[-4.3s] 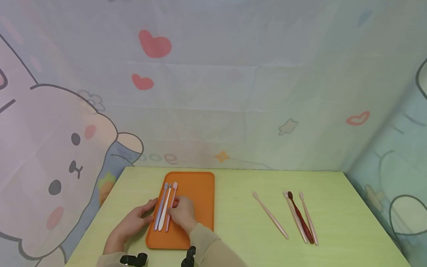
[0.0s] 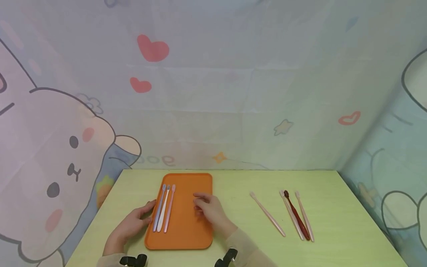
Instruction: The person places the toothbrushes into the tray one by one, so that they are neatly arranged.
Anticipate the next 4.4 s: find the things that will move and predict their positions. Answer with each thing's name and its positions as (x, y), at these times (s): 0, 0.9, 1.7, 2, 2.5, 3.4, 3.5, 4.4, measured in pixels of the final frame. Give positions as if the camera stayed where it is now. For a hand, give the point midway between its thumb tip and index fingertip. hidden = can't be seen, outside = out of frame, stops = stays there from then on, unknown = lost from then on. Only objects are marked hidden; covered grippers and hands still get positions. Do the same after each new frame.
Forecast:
right hand: (194, 194) (241, 187) (264, 203) (262, 206) (262, 207) (260, 209) stops

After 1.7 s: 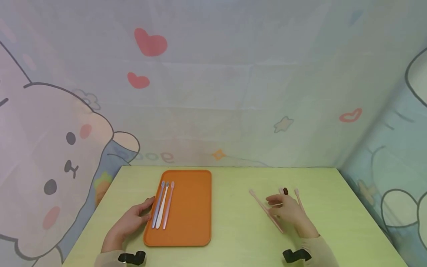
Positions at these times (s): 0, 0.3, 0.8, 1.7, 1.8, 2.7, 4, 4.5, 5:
pink toothbrush: (266, 211) (266, 211) (266, 212) (265, 212) (265, 212) (265, 213) (262, 212) (255, 211) (238, 210)
right hand: (263, 201) (261, 203) (261, 205) (259, 207) (259, 206) (259, 207) (256, 206) (249, 205) (234, 204)

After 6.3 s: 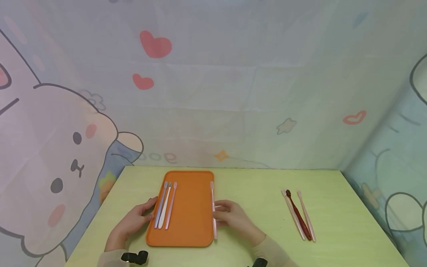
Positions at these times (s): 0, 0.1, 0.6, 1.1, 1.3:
pink toothbrush: (213, 210) (212, 210) (202, 210) (190, 211) (185, 210)
right hand: (212, 204) (210, 203) (201, 203) (189, 204) (185, 203)

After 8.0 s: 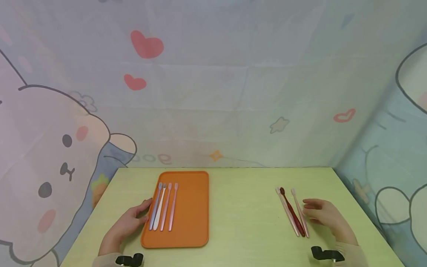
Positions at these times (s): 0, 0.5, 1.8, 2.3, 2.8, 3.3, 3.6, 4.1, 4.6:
pink toothbrush: (301, 213) (301, 213) (303, 213) (305, 213) (306, 211) (306, 206) (305, 204) (300, 201) (289, 198)
right hand: (296, 201) (295, 205) (295, 208) (297, 208) (298, 203) (298, 199) (297, 198) (292, 195) (282, 193)

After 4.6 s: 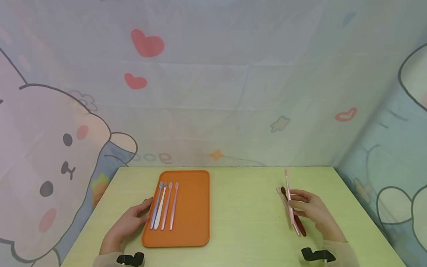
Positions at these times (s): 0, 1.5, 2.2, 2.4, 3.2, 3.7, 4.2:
pink toothbrush: (290, 197) (235, 202) (213, 202) (210, 203) (199, 205) (192, 208) hidden
right hand: (282, 192) (232, 196) (212, 198) (209, 198) (198, 200) (191, 202) unknown

